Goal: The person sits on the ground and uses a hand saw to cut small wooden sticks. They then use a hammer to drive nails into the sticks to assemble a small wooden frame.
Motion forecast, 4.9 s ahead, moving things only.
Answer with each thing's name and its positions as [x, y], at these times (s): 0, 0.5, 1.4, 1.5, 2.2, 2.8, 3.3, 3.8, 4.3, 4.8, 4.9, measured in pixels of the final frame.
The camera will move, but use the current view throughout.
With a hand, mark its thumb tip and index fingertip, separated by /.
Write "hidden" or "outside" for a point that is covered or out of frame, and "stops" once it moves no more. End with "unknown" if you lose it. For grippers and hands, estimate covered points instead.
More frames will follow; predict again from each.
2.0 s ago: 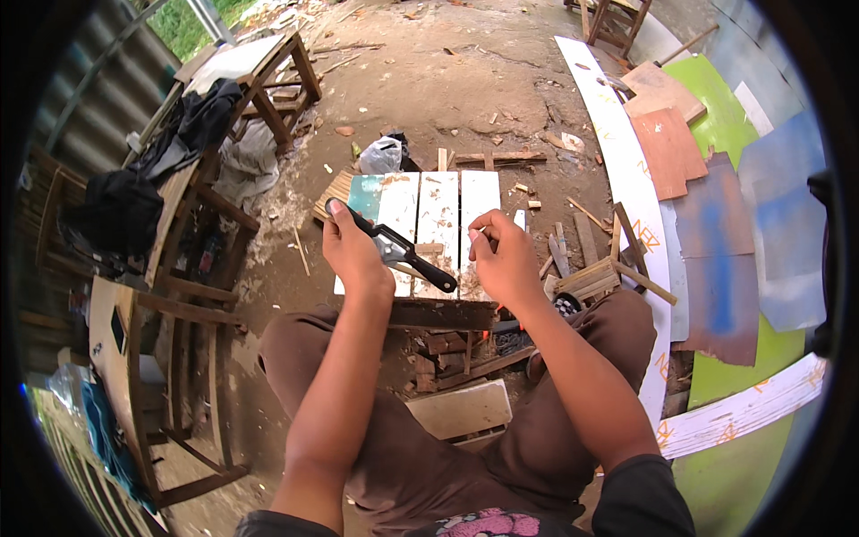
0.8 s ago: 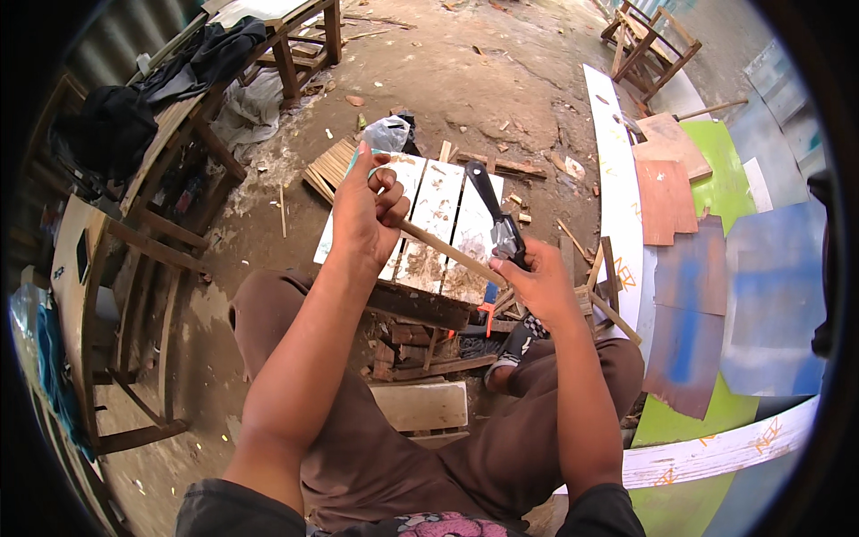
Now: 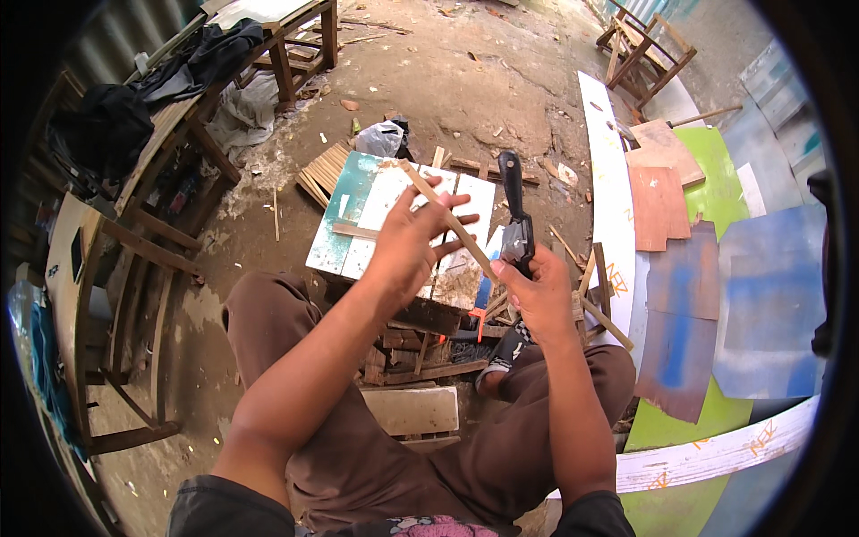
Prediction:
black metal spokeshave: [518, 234] [534, 223] [522, 227] [521, 227] [480, 304] [472, 305] stops
thin flat wooden stick: [450, 220] [458, 218] [422, 259] [424, 258] [446, 295] [449, 296] [455, 296] stops
left hand: [433, 185]/[439, 184] [462, 214]/[479, 217] [406, 284]/[423, 274] [404, 285]/[419, 277] [437, 284]/[432, 286] [440, 283]/[440, 282] [439, 283]/[446, 276] [444, 287]/[443, 265] [442, 281]/[442, 265] [432, 277]/[463, 266] [430, 281]/[464, 267]
right hand: [493, 266]/[498, 261] [509, 243]/[514, 233] [512, 232]/[522, 204] [513, 231]/[521, 204] [484, 302]/[483, 290] [484, 304]/[471, 295] [472, 303]/[467, 295] [468, 300]/[470, 289] [473, 305]/[473, 295] [472, 315]/[480, 290] [470, 316]/[482, 286]

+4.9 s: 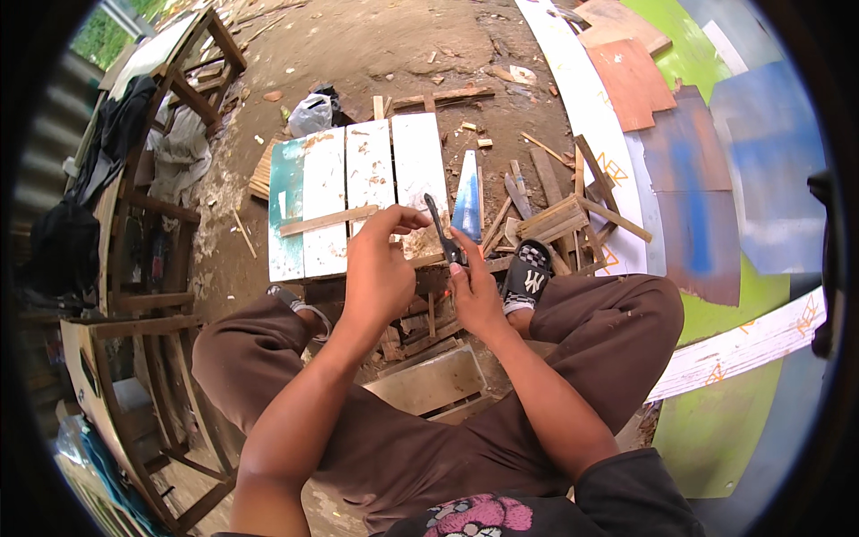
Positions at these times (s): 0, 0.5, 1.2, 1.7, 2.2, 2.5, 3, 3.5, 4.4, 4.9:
black metal spokeshave: [451, 250] [439, 255] [420, 265] [435, 249] [443, 248] [427, 251] [431, 250] [438, 248] [454, 246] [448, 248]
left hand: [387, 254]/[418, 224] [383, 269]/[403, 232] [382, 265]/[379, 215] [382, 268]/[379, 215] [372, 269]/[369, 215] [370, 263]/[367, 213] [368, 260]/[371, 210] [368, 261]/[371, 212] [388, 227]/[394, 194] [353, 189]/[421, 213]
right hand: [455, 268]/[457, 230] [438, 281]/[437, 245] [426, 287]/[434, 248] [438, 279]/[443, 240] [436, 283]/[439, 245] [426, 289]/[429, 250] [435, 291]/[435, 247] [437, 289]/[436, 243] [455, 260]/[457, 230] [456, 262]/[453, 238]

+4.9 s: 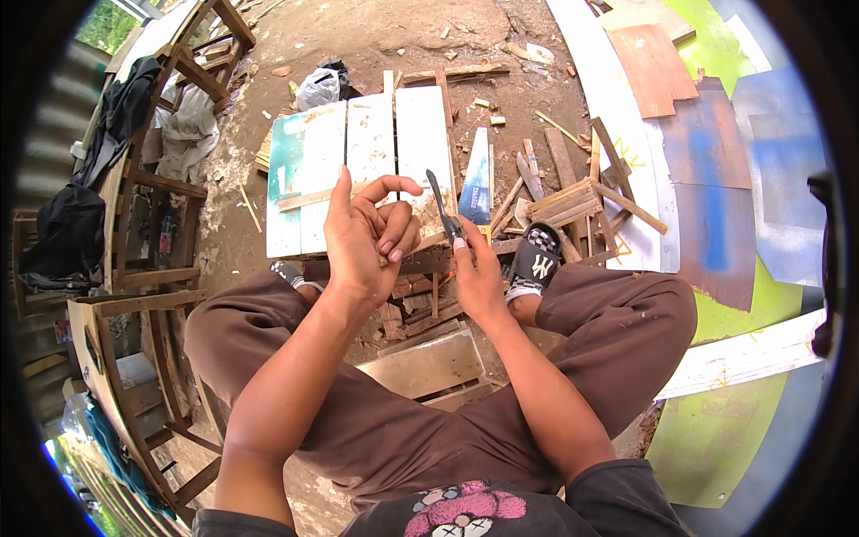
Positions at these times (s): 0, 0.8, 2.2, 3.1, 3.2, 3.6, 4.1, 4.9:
left hand: [343, 163]/[415, 190] [348, 172]/[380, 169] [348, 170]/[371, 167] [351, 166]/[365, 164] [352, 166]/[365, 163] [377, 179]/[374, 163] [383, 175]/[373, 156] [370, 169]/[366, 155]

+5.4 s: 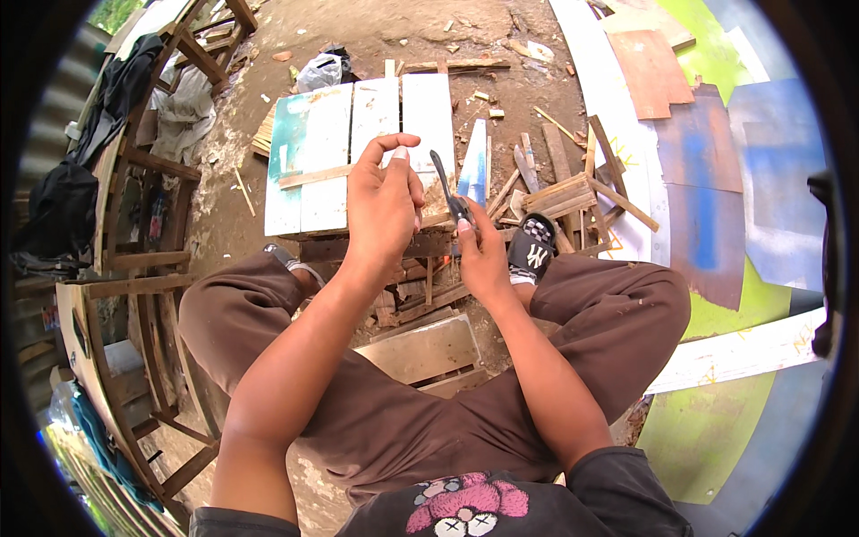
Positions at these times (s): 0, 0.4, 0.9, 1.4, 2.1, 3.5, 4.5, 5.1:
black metal spokeshave: [456, 208] [451, 213] [452, 214] [463, 208] [419, 217] [427, 214] [436, 213] [406, 225]
thin flat wooden stick: [428, 222] [424, 224] [416, 225] [414, 222] [393, 230] [402, 238] stops
left hand: [404, 153]/[419, 145] [395, 156]/[395, 139] [379, 146]/[378, 132] [358, 149]/[391, 153] [342, 165]/[373, 182] [336, 187]/[368, 211] stops
right hand: [460, 221]/[460, 195] [462, 230]/[455, 199] [462, 229]/[460, 198] [464, 221]/[467, 201] [446, 254]/[428, 214] [429, 257]/[426, 211] stops

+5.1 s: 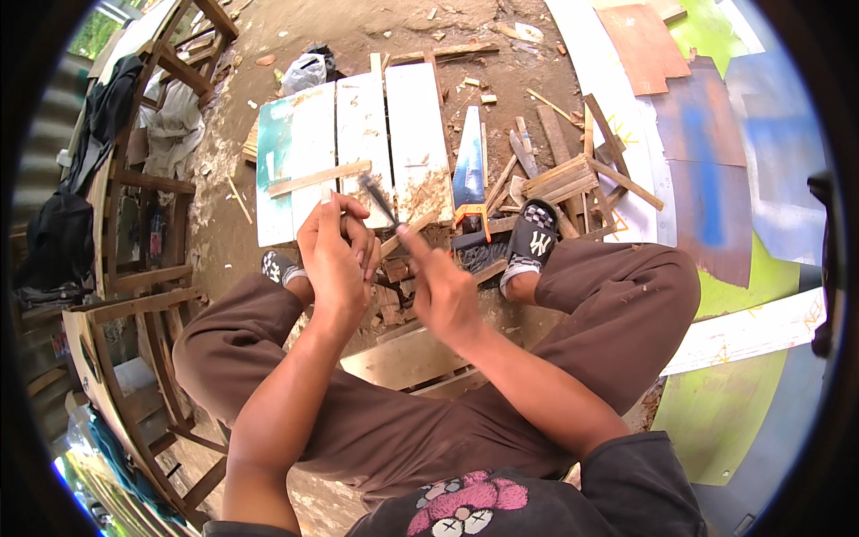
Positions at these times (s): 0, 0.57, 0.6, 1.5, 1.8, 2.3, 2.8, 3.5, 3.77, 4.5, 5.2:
black metal spokeshave: [399, 226] [388, 232] [396, 226] [399, 224] [406, 223] [401, 221] [428, 207] [458, 204] [450, 207] [435, 207] [419, 223]
thin flat wooden stick: [393, 242] [407, 232] [392, 244] [391, 242] [393, 243] [394, 241] [393, 239] [402, 227] [401, 222] [397, 229] [394, 230]
left hand: [324, 192]/[358, 214] [335, 188]/[370, 215] [332, 189]/[367, 214] [316, 192]/[350, 212] [319, 194]/[352, 212] [321, 190]/[355, 209] [321, 188]/[352, 209] [379, 230]/[389, 219] [375, 228]/[374, 221] [381, 233]/[375, 235] [378, 234]/[371, 235]
right hand: [426, 256]/[415, 215] [420, 265]/[407, 223] [423, 263]/[413, 219] [420, 260]/[411, 221] [423, 255]/[417, 213] [422, 258]/[413, 220] [437, 243]/[434, 203] [458, 218]/[458, 193] [455, 229]/[449, 199] [462, 239]/[437, 200] [440, 245]/[422, 214]

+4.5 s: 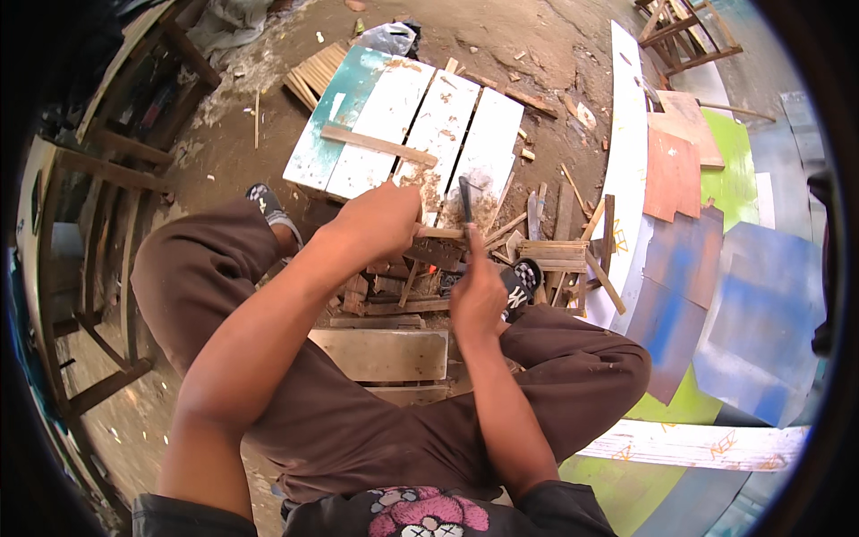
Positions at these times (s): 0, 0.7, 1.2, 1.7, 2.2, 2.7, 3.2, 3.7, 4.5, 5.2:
black metal spokeshave: [468, 230] [451, 236] [461, 230] [473, 230] [463, 233] [449, 235] [442, 233] [457, 228] [472, 229] [507, 222]
thin flat wooden stick: [429, 232] [427, 231] [427, 234] [437, 240] [439, 241] [437, 245] [436, 248] [438, 245] [438, 246] [444, 216]
left hand: [414, 228]/[405, 227] [412, 228]/[402, 225] [413, 233]/[401, 229] [414, 246]/[401, 243] [402, 254]/[403, 253] [401, 261]/[403, 258] [400, 262]/[404, 260] [404, 258]/[408, 256] [396, 264]/[403, 260] [416, 223]/[420, 213]
right hand: [475, 268]/[475, 225] [458, 264]/[459, 231] [463, 273]/[466, 230] [470, 276]/[473, 232] [465, 276]/[465, 232] [463, 275]/[465, 232] [456, 275]/[456, 234] [457, 274]/[462, 235] [470, 273]/[473, 231] [500, 242]/[513, 216]

